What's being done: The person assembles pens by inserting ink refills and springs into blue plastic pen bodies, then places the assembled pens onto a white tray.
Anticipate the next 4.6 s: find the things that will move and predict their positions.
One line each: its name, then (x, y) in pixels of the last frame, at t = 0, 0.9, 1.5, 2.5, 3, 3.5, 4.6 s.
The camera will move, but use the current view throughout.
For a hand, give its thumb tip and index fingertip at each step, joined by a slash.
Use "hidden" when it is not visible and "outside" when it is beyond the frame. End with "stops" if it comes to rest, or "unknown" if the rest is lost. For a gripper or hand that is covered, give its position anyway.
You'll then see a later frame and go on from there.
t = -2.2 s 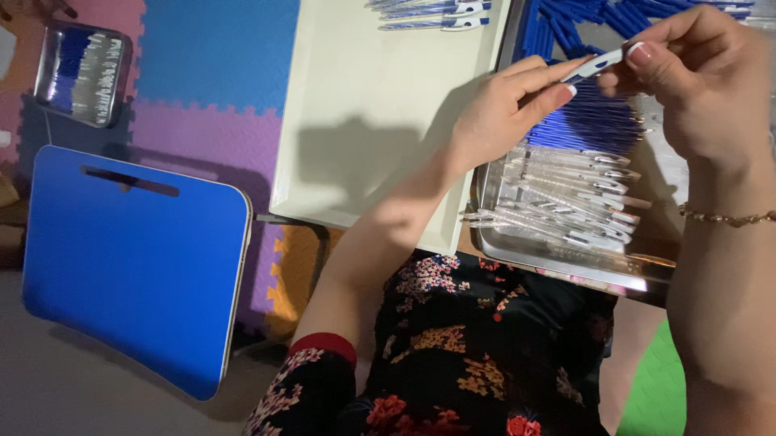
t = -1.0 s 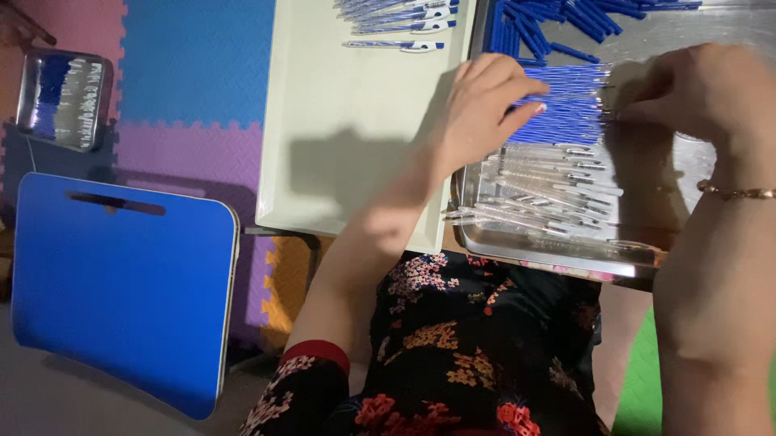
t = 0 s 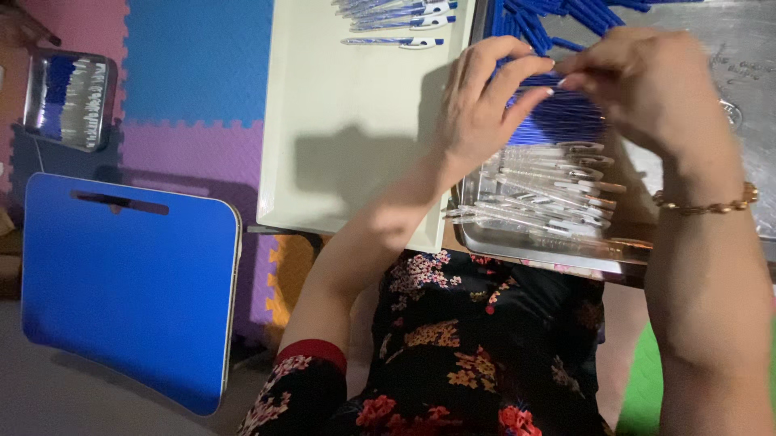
clear pen with white clip: hidden (554, 144) (560, 80) (561, 80) (561, 86) (550, 75) (518, 53)
thin blue ink refill: (552, 75) (621, 44) (688, 14) (662, 24) (624, 53) hidden hidden
left hand: (547, 91)/(544, 74) (548, 142)/(550, 138) (543, 99)/(543, 92) (543, 100)/(545, 93) (545, 104)/(546, 97) (539, 93)/(541, 83) (516, 69)/(518, 57)
right hand: (563, 79)/(564, 66) (629, 112)/(661, 101) (611, 23)/(624, 14) outside/(649, 24) (687, 5)/(624, 7) (582, 85)/(575, 44) (615, 137)/(642, 128)

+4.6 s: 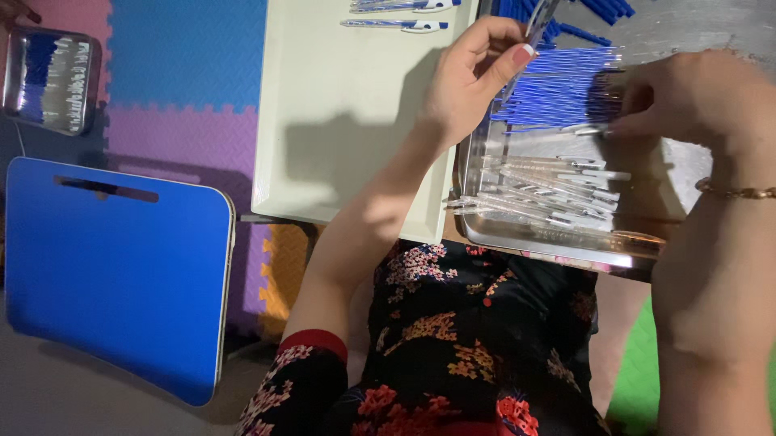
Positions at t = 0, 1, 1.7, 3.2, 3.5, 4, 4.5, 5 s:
clear pen with white clip: (529, 39) (557, 51) (560, 56) (569, 58) (579, 52) (574, 57) (575, 56) (574, 125)
blue plastic pen tube: hidden (632, 11) (615, 23) hidden hidden hidden hidden hidden
left hand: (526, 55)/(527, 43) (542, 74)/(544, 65) (542, 78)/(545, 64) (550, 81)/(563, 45) (556, 79)/(570, 40) (550, 83)/(564, 44) (550, 83)/(565, 46) (549, 129)/(574, 117)
right hand: (618, 130)/(645, 121) outside/(672, 1) outside (627, 10)/(631, 23) (644, 5)/(642, 10) (631, 5)/(630, 21) (636, 9)/(632, 19) (630, 134)/(694, 143)

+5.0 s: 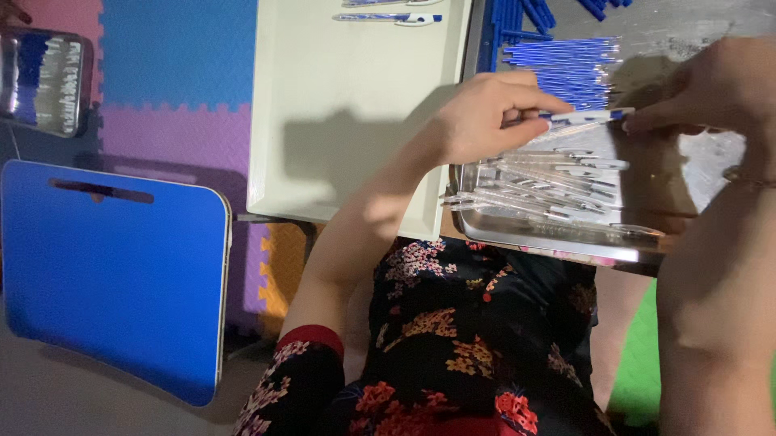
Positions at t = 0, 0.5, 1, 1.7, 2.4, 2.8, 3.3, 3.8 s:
clear pen with white clip: (570, 117) (479, 30) (403, 15) (385, 17) stops
clear pen with white clip: (566, 129) (566, 129) (566, 129) (569, 131) (566, 47) stops
left hand: (544, 122)/(569, 109) (464, 38)/(477, 20) (422, 4)/outside (547, 125)/(546, 125) (528, 79)/(547, 48) stops
right hand: (627, 125)/(692, 132) (663, 98)/(685, 108) (689, 83)/(707, 78) (688, 62)/(700, 62) (698, 15)/(706, 24) outside/(662, 6) outside/(649, 4) outside/(635, 2)

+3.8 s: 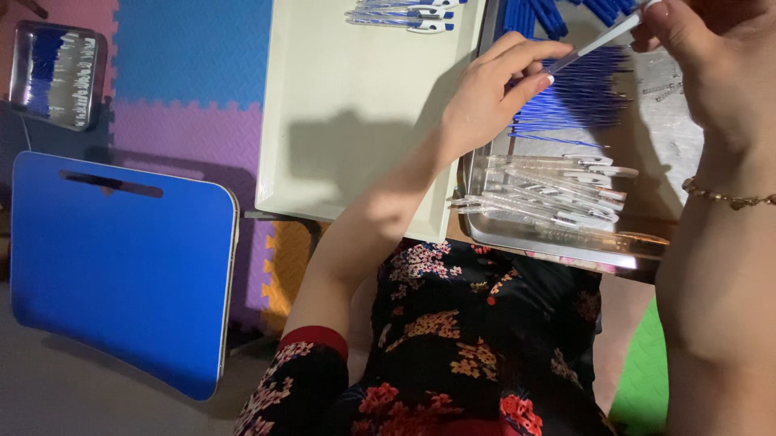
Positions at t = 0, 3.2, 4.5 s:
clear pen with white clip: (584, 50) (554, 29) (579, 44)
left hand: (545, 75)/(566, 52) (534, 59)/(545, 29) (537, 74)/(555, 50)
right hand: (648, 3)/(653, 6) (626, 11)/outside outside

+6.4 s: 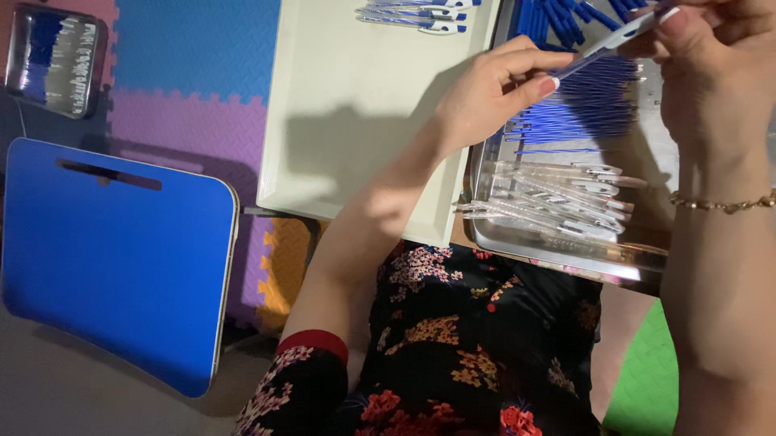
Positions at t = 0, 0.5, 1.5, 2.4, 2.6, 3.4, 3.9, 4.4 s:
right hand: (664, 13)/(664, 6) (659, 19)/(653, 20) (662, 14)/(658, 23) outside/(667, 15) outside (661, 17)/(658, 6) (660, 5)/(655, 7) (635, 21)/(633, 31)

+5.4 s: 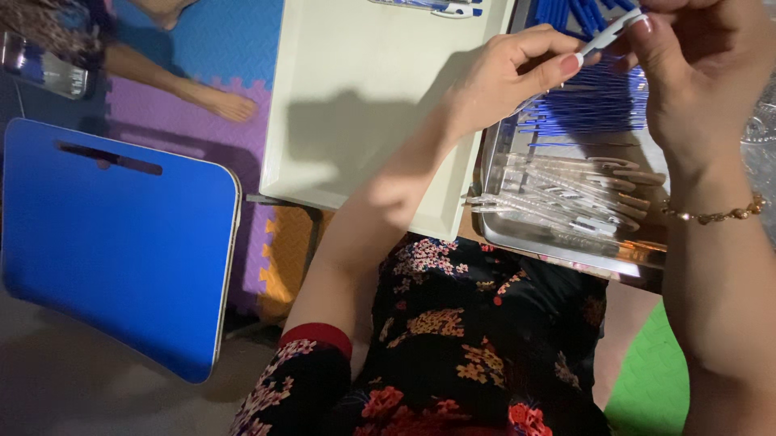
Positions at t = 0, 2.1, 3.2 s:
left hand: (574, 61)/(591, 57) (578, 29)/outside (617, 95)/(604, 87)
right hand: (640, 17)/(647, 14) (630, 45)/(631, 25) (649, 20)/(647, 22)

